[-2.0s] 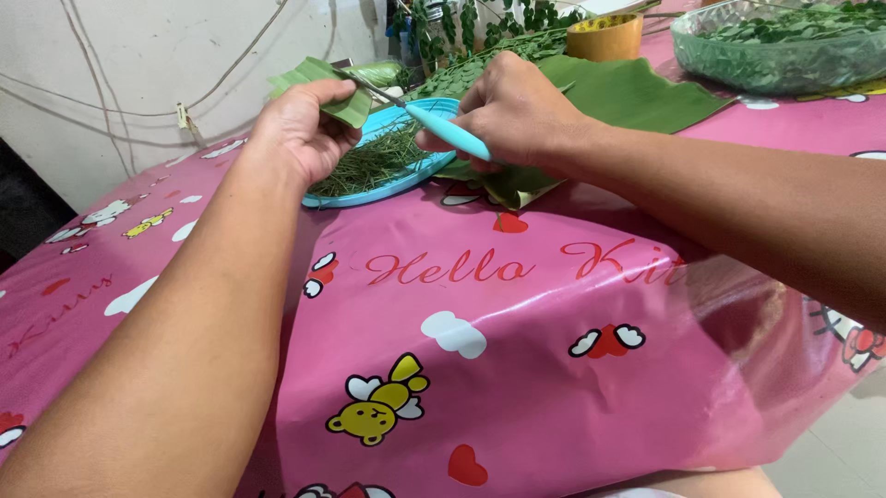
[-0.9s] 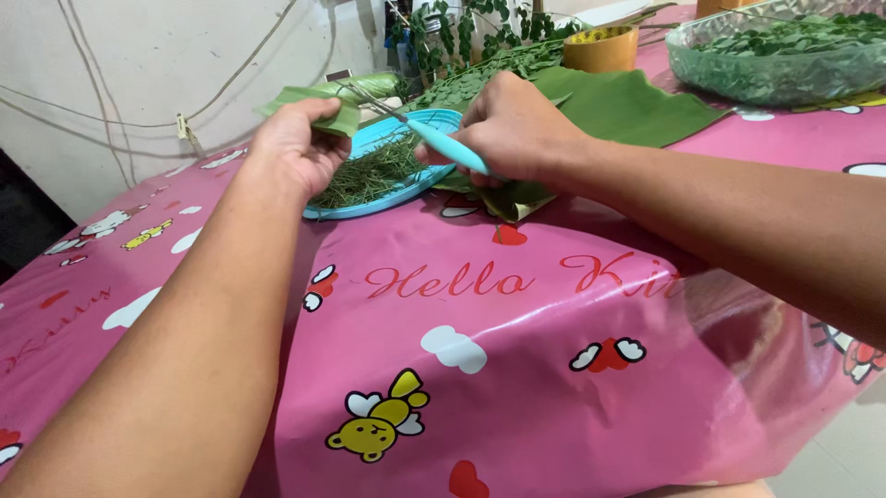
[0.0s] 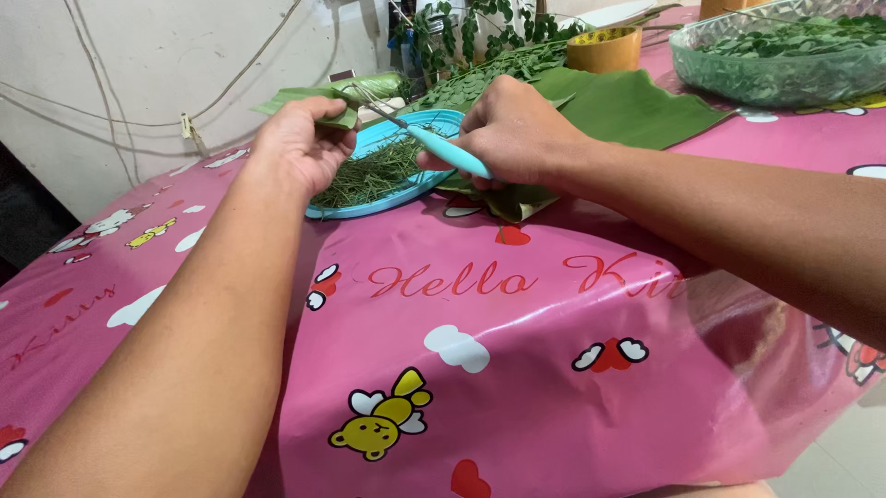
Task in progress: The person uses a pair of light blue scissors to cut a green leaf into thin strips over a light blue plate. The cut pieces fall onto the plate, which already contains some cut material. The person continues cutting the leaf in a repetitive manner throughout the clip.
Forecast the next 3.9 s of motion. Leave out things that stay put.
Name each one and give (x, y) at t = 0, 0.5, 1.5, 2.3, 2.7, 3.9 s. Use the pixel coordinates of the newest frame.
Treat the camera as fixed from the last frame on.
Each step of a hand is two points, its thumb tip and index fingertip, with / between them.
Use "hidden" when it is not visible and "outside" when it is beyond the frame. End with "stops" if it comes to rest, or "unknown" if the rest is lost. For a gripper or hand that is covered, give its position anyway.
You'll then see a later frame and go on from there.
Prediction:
small folded green leaf piece: (313, 101) (308, 96) (306, 113) (322, 89) (334, 104) (345, 101)
left hand: (335, 100)/(337, 103) (333, 99)/(335, 101) (299, 101)/(316, 102) (329, 89)/(333, 90) (349, 102)/(351, 98) (361, 104)/(358, 99)

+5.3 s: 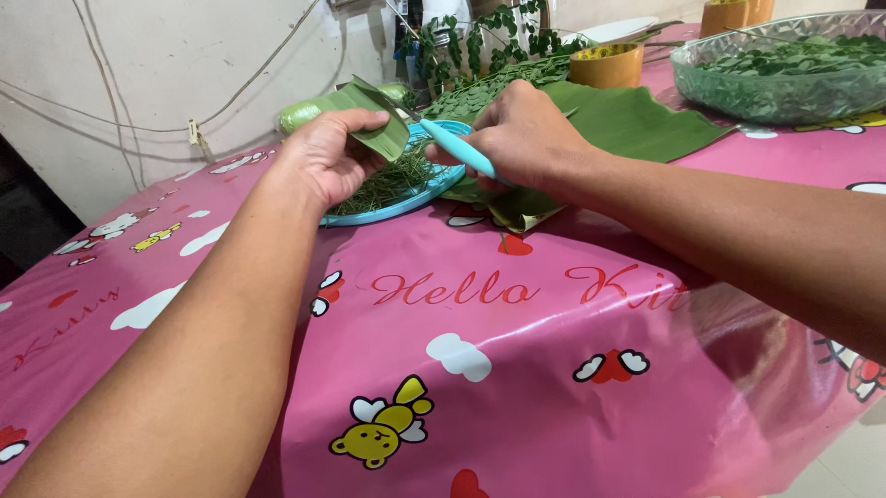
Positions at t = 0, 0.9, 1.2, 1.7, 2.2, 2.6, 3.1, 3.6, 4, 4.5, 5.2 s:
small folded green leaf piece: (364, 111) (358, 109) (360, 107) (360, 109) (369, 111) (339, 103) (342, 107) (348, 110) (351, 113) (347, 110) (313, 109)
left hand: (381, 113)/(380, 109) (372, 108)/(373, 108) (376, 110)/(378, 108) (375, 112)/(374, 108) (387, 117)/(388, 114) (353, 104)/(350, 102) (363, 112)/(359, 107) (364, 113)/(358, 107) (370, 114)/(369, 110) (362, 112)/(360, 108) (332, 106)/(331, 110)

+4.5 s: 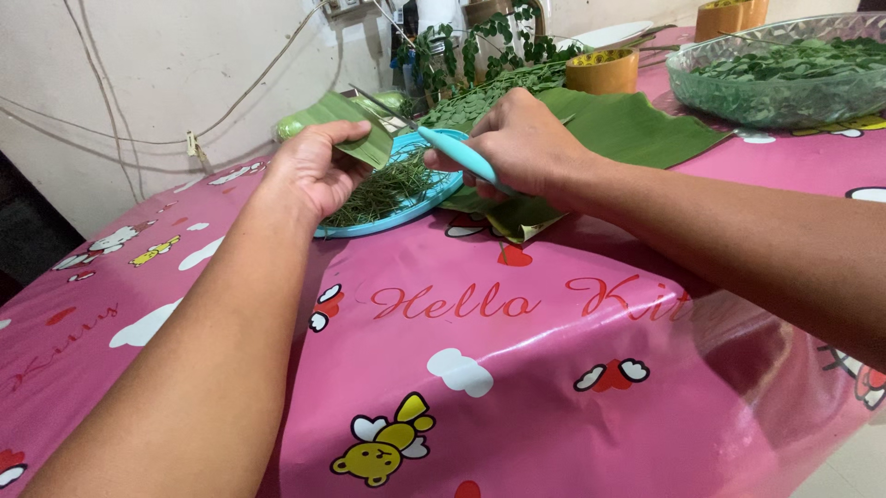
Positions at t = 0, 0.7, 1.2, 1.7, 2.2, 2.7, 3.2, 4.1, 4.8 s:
light blue scissors: (431, 136) (428, 154) (425, 156) (425, 152) (425, 152) (423, 152) (422, 147) stops
small folded green leaf piece: (346, 120) (312, 120) (314, 114) (315, 112) (312, 111) (313, 113) (317, 108) (317, 102) (329, 104)
left hand: (361, 123)/(359, 119) (331, 116)/(331, 121) (333, 116)/(329, 117) (337, 114)/(330, 115) (336, 114)/(331, 115) (336, 113)/(330, 117) (343, 112)/(335, 114) (342, 105)/(337, 104) (354, 106)/(351, 107)
right hand: (429, 158)/(462, 180) (428, 178)/(462, 191) (426, 182)/(463, 194) (427, 180)/(459, 189) (427, 179)/(458, 189) (426, 177)/(460, 190) (424, 173)/(460, 189) (421, 165)/(452, 180) (424, 163)/(460, 181)

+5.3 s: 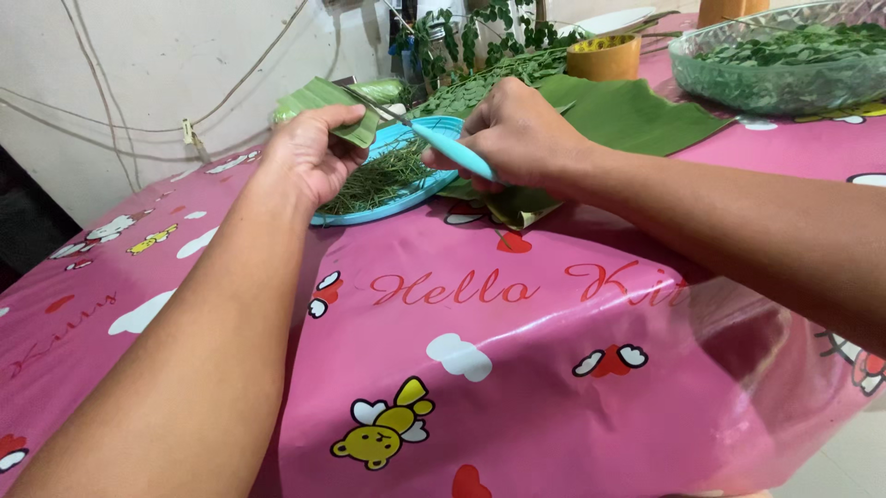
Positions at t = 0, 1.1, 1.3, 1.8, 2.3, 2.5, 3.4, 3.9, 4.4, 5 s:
light blue scissors: (425, 134) (426, 133) (426, 132) (427, 131) (424, 134) (424, 134) (427, 129) (426, 125) (429, 118) (430, 115)
small folded green leaf piece: (332, 104) (343, 106) (342, 106) (349, 105) (338, 102) (337, 103) (354, 104) (355, 104) stops
left hand: (357, 106)/(352, 107) (359, 102)/(365, 105) (359, 101)/(364, 104) (364, 101)/(370, 104) (354, 100)/(359, 103) (353, 99)/(359, 104) (372, 100)/(376, 102) (375, 102)/(384, 105) (380, 99)/(385, 100) (375, 97)/(380, 98)
right hand: (427, 159)/(463, 178) (428, 159)/(463, 174) (430, 160)/(464, 172) (428, 154)/(472, 176) (425, 162)/(461, 176) (424, 162)/(460, 176) (426, 151)/(467, 173) (428, 150)/(465, 170) (424, 143)/(466, 162) (424, 139)/(469, 162)

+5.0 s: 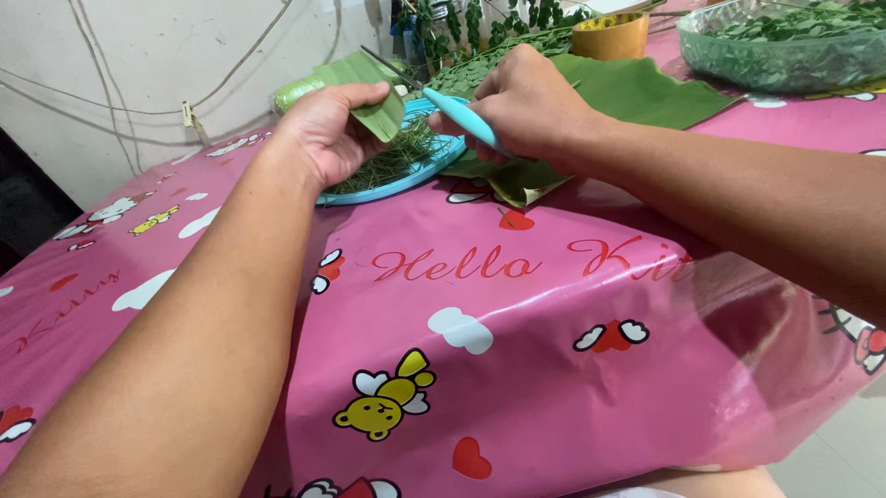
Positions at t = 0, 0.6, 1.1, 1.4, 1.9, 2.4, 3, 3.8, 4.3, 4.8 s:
light blue scissors: (436, 100) (430, 107) (432, 111) (434, 111) (439, 109) (431, 121) stops
small folded green leaf piece: (361, 83) (349, 82) (365, 94) (367, 92) (374, 94) (324, 87) (311, 93) (315, 89) stops
left hand: (380, 83)/(385, 85) (367, 79)/(373, 81) (380, 92)/(385, 94) (384, 90)/(390, 92) (391, 93)/(397, 94) (347, 90)/(340, 90) (333, 90)/(330, 93) stops
right hand: (430, 124)/(475, 148) (431, 129)/(468, 152) (430, 134)/(475, 161) (432, 134)/(478, 161) (435, 132)/(475, 156) (431, 146)/(467, 164) (428, 151)/(472, 172) (425, 148)/(470, 166) stops

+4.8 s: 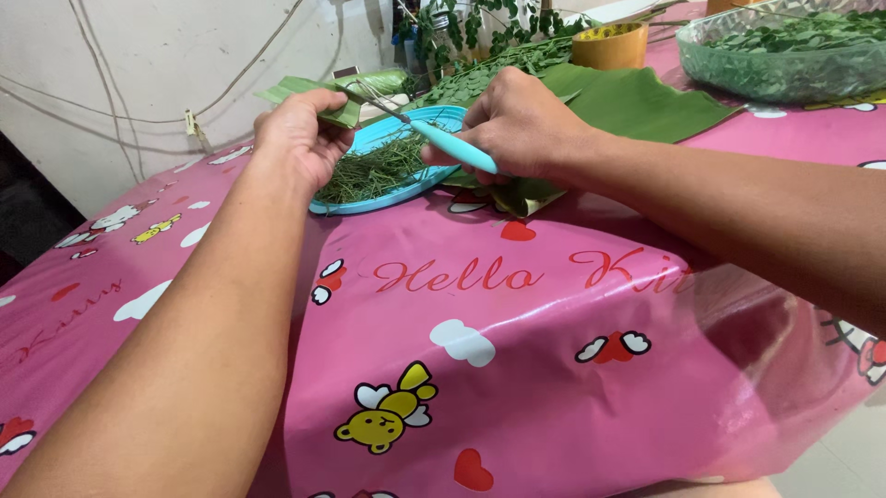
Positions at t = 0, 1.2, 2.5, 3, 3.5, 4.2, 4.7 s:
small folded green leaf piece: (314, 93) (320, 86) (327, 87) stops
left hand: (337, 94)/(329, 97) (346, 87)/(341, 89) (354, 90)/(347, 90) (356, 95)/(351, 94) (357, 97)/(351, 94) (362, 93)/(359, 91) (348, 86)/(351, 87)

